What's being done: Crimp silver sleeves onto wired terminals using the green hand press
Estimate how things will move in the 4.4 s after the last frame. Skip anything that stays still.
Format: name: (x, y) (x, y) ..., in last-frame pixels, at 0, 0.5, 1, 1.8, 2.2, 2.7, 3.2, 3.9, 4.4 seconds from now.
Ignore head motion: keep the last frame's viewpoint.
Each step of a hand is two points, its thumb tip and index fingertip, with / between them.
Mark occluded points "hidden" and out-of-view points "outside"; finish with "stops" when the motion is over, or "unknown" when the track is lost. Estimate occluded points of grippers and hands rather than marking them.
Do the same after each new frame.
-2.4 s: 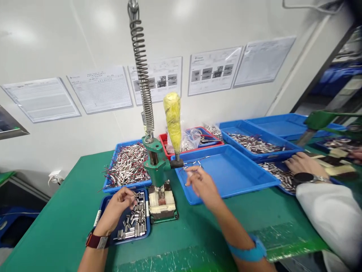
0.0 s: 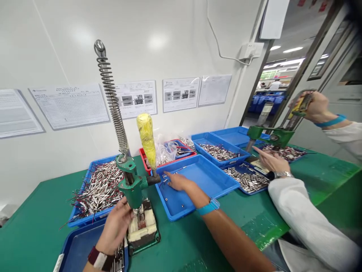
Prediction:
wired terminal: hidden (168, 190) (172, 179) (139, 213) (139, 216) stops
silver sleeve: hidden hidden (112, 232) (125, 203) (127, 207) (135, 211) stops
left hand: (131, 199)/(133, 193) (100, 238)/(100, 230) (110, 237)/(113, 233) (122, 204)/(121, 204) (126, 205)/(126, 201) (136, 208)/(136, 198) (137, 211)/(135, 207) (138, 215)/(139, 206) (138, 214)/(139, 205)
right hand: (167, 183)/(164, 174) (173, 191)/(170, 189) (171, 181)/(171, 179) (144, 226)/(135, 227) (144, 231)/(134, 235) (144, 231)/(134, 234) (147, 221)/(142, 223) (149, 107)/(136, 123) (146, 116)/(142, 139)

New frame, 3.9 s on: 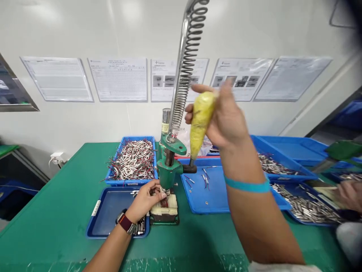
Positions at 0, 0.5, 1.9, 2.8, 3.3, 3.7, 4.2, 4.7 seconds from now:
yellow-wrapped press lever: (201, 121) (212, 125) (198, 124) (198, 124) (198, 124) (198, 124) (198, 126) (227, 151)
wired terminal: hidden hidden (206, 173) (167, 198) stops
silver sleeve: hidden hidden (135, 194) (158, 184) (162, 192) stops
left hand: (167, 196)/(167, 188) (167, 195)/(167, 187) (134, 196)/(137, 197) (159, 185)/(157, 184) (163, 188)/(162, 183) (167, 190)/(165, 184) (166, 191)/(164, 187) (166, 195)/(167, 185)
right hand: (226, 82)/(196, 102) (239, 88)/(216, 119) (204, 174)/(201, 169) (174, 200)/(169, 199) (167, 211)/(158, 209) (166, 215)/(158, 212) (212, 115)/(210, 107) (232, 100)/(219, 133)

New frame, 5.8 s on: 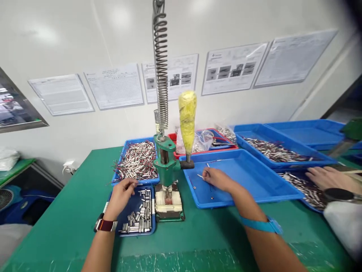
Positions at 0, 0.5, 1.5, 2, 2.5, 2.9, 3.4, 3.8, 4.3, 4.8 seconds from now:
yellow-wrapped press lever: (187, 121) (187, 121) (187, 121) (187, 121) (187, 121) (187, 121) (209, 164) (188, 119) stops
wired terminal: hidden (204, 171) (214, 164) (166, 194) (168, 195) (164, 195) (166, 198) (167, 194) (125, 166) hidden
silver sleeve: hidden (136, 196) (157, 181) (156, 184) (164, 189) (163, 189) (164, 192) (166, 189) (129, 168) hidden
wired terminal: (201, 177) (201, 177) (201, 177) (201, 177) (201, 177) (201, 177) (201, 177) (201, 177) (209, 181) (199, 169)
left hand: (135, 182)/(137, 181) (137, 197)/(139, 197) (156, 178)/(156, 181) (157, 180)/(156, 182) (166, 186)/(165, 181) (168, 190)/(165, 184) (167, 191)/(167, 181) (167, 189)/(169, 183) (133, 170)/(132, 165) (134, 191)/(137, 187)
right hand: (206, 179)/(204, 179) (206, 176)/(203, 173) (208, 164)/(211, 165) (171, 197)/(164, 196) (171, 208)/(162, 207) (176, 198)/(171, 199) (200, 99)/(192, 129) (206, 161)/(203, 161) (210, 184)/(208, 185) (202, 171)/(201, 172)

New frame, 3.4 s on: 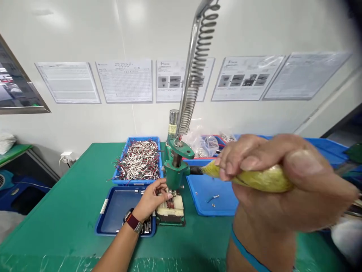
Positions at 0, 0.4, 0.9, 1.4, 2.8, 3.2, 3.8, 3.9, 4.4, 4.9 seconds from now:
yellow-wrapped press lever: (249, 174) (205, 122) (205, 122) (205, 122) (205, 122) (205, 122) (228, 142) (235, 148) (205, 124) (205, 124)
wired terminal: (170, 199) (172, 196) (130, 162) hidden hidden hidden hidden hidden hidden hidden
silver sleeve: (169, 193) (171, 191) (134, 165) hidden hidden hidden hidden hidden hidden hidden
wired terminal: (214, 198) (214, 198) (217, 188) (218, 175) (175, 197) (170, 197) (169, 198) (171, 194) (184, 195) hidden
silver sleeve: hidden hidden hidden (135, 187) (172, 190) (169, 191) (170, 194) (169, 190) (172, 190) hidden
left hand: (173, 193)/(172, 183) (173, 191)/(174, 185) (138, 167)/(137, 162) (135, 189)/(139, 185) (174, 187)/(173, 177) (174, 188)/(171, 183) (173, 193)/(172, 185) (172, 192)/(173, 185) (174, 190)/(176, 183) (141, 177)/(143, 173)
right hand: (252, 101)/(229, 133) (212, 167)/(209, 166) (212, 190)/(211, 190) (209, 177)/(207, 176) (172, 211)/(163, 207) (174, 212)/(166, 213) unknown

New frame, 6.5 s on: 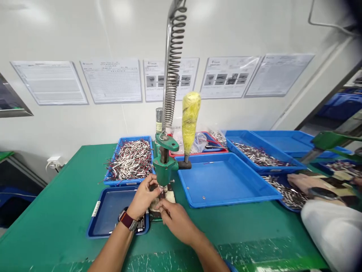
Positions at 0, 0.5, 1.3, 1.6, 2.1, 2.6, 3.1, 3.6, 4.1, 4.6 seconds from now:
yellow-wrapped press lever: (190, 122) (200, 125) (188, 120) (188, 120) (188, 120) (188, 120) (188, 120) (188, 120) (222, 159) (190, 121)
wired terminal: hidden hidden (183, 171) (185, 176) (183, 181) (161, 191) (161, 192) (163, 192) (165, 197) (165, 194)
silver sleeve: hidden hidden hidden (136, 188) (138, 191) (154, 179) (161, 186) (161, 188) (164, 192) (163, 188)
left hand: (164, 187)/(163, 181) (165, 190)/(166, 181) (142, 165)/(136, 157) (136, 187)/(138, 186) (140, 191)/(140, 191) (154, 180)/(154, 177) (161, 182)/(161, 178) (165, 186)/(163, 178) (166, 191)/(161, 183) (164, 186)/(164, 179)
right hand: (163, 210)/(156, 211) (197, 120)/(194, 113) (184, 176)/(182, 174) (187, 179)/(186, 179) (187, 183)/(185, 181) (165, 202)/(157, 200) (165, 206)/(155, 204) (174, 195)/(165, 194) (240, 95)/(209, 123) (212, 157)/(214, 158)

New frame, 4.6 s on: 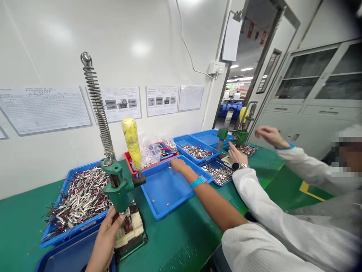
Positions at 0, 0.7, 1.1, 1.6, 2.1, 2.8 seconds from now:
wired terminal: (170, 162) (169, 173) (137, 218) (124, 221) (125, 220) (127, 223)
silver sleeve: hidden (92, 248) (90, 250) (111, 214) (117, 214) (124, 217)
left hand: (124, 213)/(125, 205) (91, 248)/(98, 245) (92, 251)/(95, 250) (111, 213)/(111, 212) (118, 212)/(116, 207) (125, 212)/(123, 203)
right hand: (166, 166)/(168, 166) (166, 172)/(169, 172) (138, 216)/(138, 217) (129, 220)/(123, 224) (131, 234)/(121, 235) (129, 239)/(121, 240)

